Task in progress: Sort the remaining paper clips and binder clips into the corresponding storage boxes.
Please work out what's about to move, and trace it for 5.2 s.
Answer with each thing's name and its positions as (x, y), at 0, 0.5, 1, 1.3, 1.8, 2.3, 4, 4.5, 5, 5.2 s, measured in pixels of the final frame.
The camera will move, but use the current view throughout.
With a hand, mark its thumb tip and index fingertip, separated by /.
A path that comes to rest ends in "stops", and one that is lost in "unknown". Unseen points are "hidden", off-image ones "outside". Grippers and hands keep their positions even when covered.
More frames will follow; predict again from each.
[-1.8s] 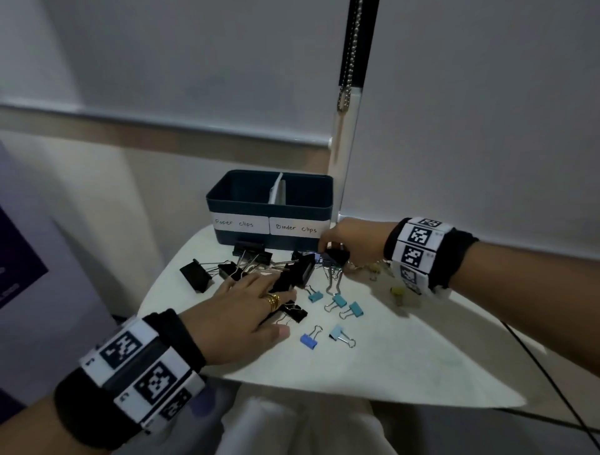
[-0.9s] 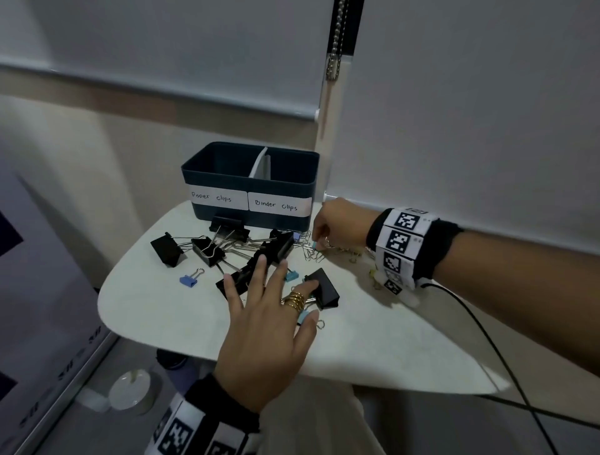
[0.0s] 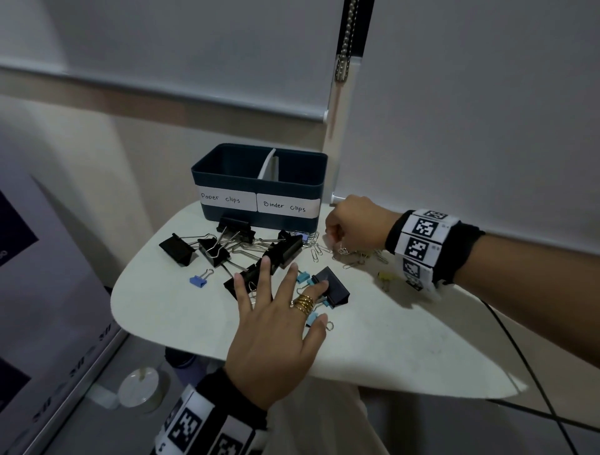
small teal binder clip: hidden (337, 254) (371, 281) (394, 309) stops
left hand: (325, 312)/(327, 271) (327, 312)/(333, 282) (344, 312)/(338, 295) (357, 312)/(357, 275) (318, 281)/(301, 252) (317, 289)/(309, 267) (318, 230)/(307, 239) unknown
right hand: (336, 236)/(331, 242) (344, 249)/(325, 246) (373, 282)/(359, 275) (400, 303)/(382, 295) (344, 259)/(318, 261) (301, 238)/(283, 238) (351, 248)/(339, 239) (341, 249)/(340, 247) (352, 262)/(351, 256) (352, 254)/(357, 257)

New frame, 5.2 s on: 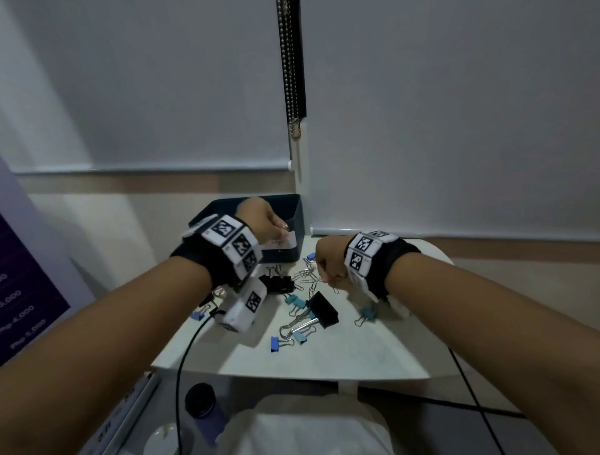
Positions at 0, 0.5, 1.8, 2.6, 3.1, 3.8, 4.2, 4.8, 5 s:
wide black binder clip: hidden (281, 287) (275, 312) (271, 318) stops
silver paper clip: (284, 230) (206, 204) hidden hidden hidden hidden hidden hidden hidden
left hand: (287, 232)/(285, 233) (210, 208)/(202, 205) (261, 313)/(274, 301) (248, 306)/(281, 297) (257, 290)/(282, 287) (305, 285)/(305, 280) (288, 247)/(287, 250) (217, 204)/(210, 208) (240, 203)/(236, 198)
right hand: (329, 274)/(334, 275) (227, 196)/(231, 196) (287, 269)/(268, 278) (297, 263)/(296, 270) (319, 265)/(299, 271) (326, 273)/(321, 275) (319, 245)/(314, 246) (227, 209)/(223, 208) (266, 202)/(261, 199)

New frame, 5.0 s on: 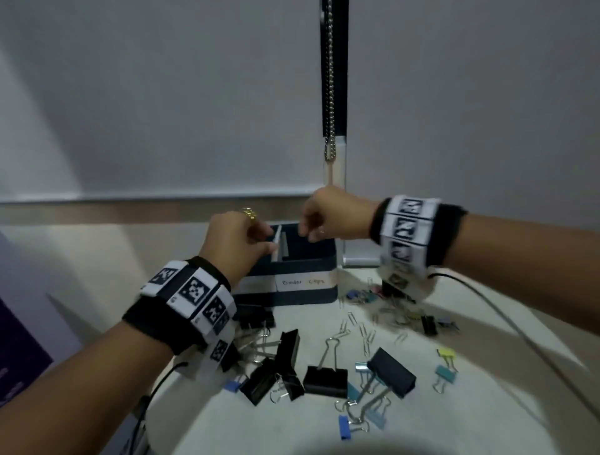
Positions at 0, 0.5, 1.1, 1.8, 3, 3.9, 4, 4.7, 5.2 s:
left hand: (277, 241)/(271, 235) (349, 323)/(356, 310) (343, 322)/(349, 331) (266, 227)/(271, 225) (229, 258)/(226, 247) (230, 257)/(227, 247) (229, 258)/(226, 248) (336, 320)/(333, 317) (360, 334)/(356, 317)
right hand: (306, 237)/(299, 234) (387, 328)/(366, 311) (391, 323)/(384, 330) (389, 319)/(390, 324) (356, 245)/(356, 249) (378, 283)/(354, 296) (376, 287)/(352, 297) (381, 299)/(366, 299) (400, 325)/(387, 314)

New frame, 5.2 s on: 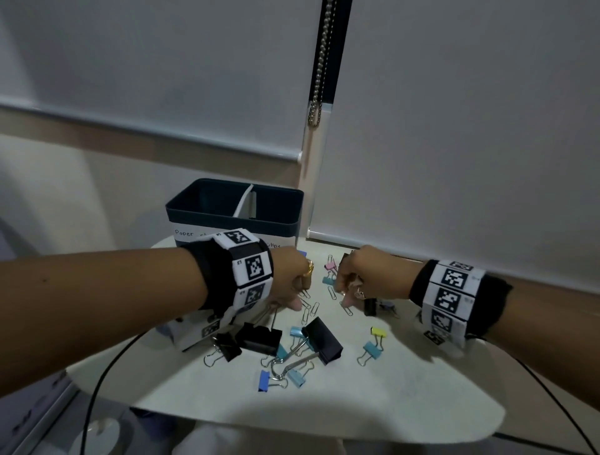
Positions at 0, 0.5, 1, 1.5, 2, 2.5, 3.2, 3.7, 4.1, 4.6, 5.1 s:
silver paper clips: hidden hidden hidden (312, 307) (307, 313) (306, 315) (209, 209) hidden hidden hidden hidden
silver paper clips: hidden hidden hidden hidden hidden hidden (290, 307) (290, 307) (290, 307) (281, 308) (206, 192)
left hand: (304, 303)/(305, 287) (303, 301)/(304, 295) (309, 266)/(303, 272) (204, 199)/(204, 192) (195, 198)/(208, 199) (194, 196)/(187, 203) (190, 203)/(185, 194) (191, 203)/(186, 195) (191, 202)/(185, 193) (192, 201)/(188, 196) (187, 198)/(176, 188)
right hand: (343, 300)/(334, 289) (329, 305)/(321, 288) (338, 293)/(331, 302) (327, 291)/(321, 297) (317, 309)/(298, 309) (324, 307)/(310, 318) (209, 210)/(206, 203) (317, 276)/(301, 286) (292, 300)/(290, 292) (299, 305)/(290, 314) (207, 190)/(211, 191)

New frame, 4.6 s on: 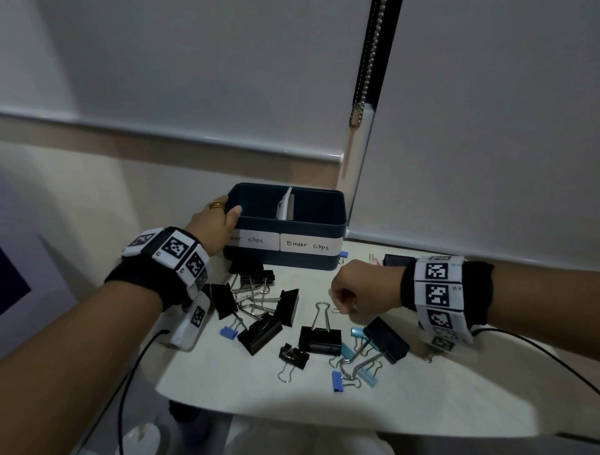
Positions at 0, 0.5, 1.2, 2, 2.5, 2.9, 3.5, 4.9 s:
medium black binder clip: (397, 261) (397, 261) (397, 261) (397, 261) (397, 261) (397, 261) (399, 278) (346, 297)
pale yellow binder clip: hidden hidden hidden (453, 295) (437, 293) (438, 294) (475, 303) (480, 331)
small black binder clip: (424, 304) (424, 304) (424, 304) (437, 316) (434, 337) stops
silver paper clips: (336, 309) (256, 197) hidden hidden hidden hidden hidden hidden
left hand: (237, 206)/(228, 201) (234, 203)/(219, 194) (458, 360)/(453, 338) (476, 342)/(476, 296) (501, 356)/(457, 312) (401, 247)/(406, 237) (425, 266)/(411, 254) (358, 275)/(359, 269)
right hand: (353, 305)/(347, 314) (258, 195)/(259, 196) (493, 332)/(468, 330) (470, 281)/(439, 286) (429, 290)/(411, 286) (431, 297)/(418, 291) (475, 310)/(461, 302) (398, 269)/(379, 267)

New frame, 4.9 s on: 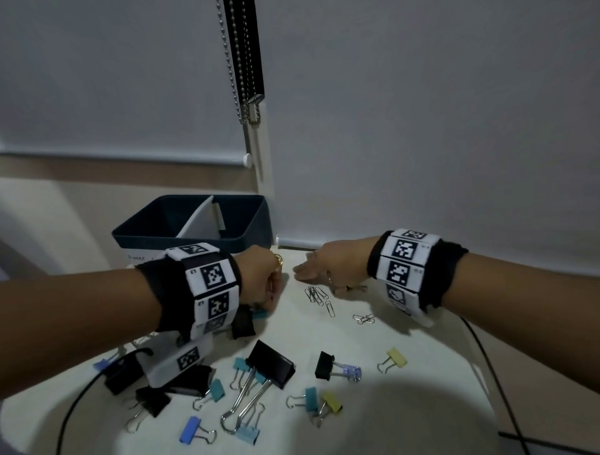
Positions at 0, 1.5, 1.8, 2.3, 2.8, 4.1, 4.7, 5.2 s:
left hand: (272, 291)/(280, 282) (183, 199)/(181, 201) (158, 224)/(151, 220) (186, 214)/(189, 203) (307, 270)/(298, 281) (147, 225)/(143, 225) (135, 225)/(140, 225) (96, 286)/(115, 258)
right hand: (322, 281)/(309, 277) (223, 216)/(228, 216) (167, 216)/(168, 215) (244, 230)/(243, 229) (329, 316)/(328, 317) (362, 321)/(352, 335) (231, 209)/(238, 215) (157, 216)/(168, 214)

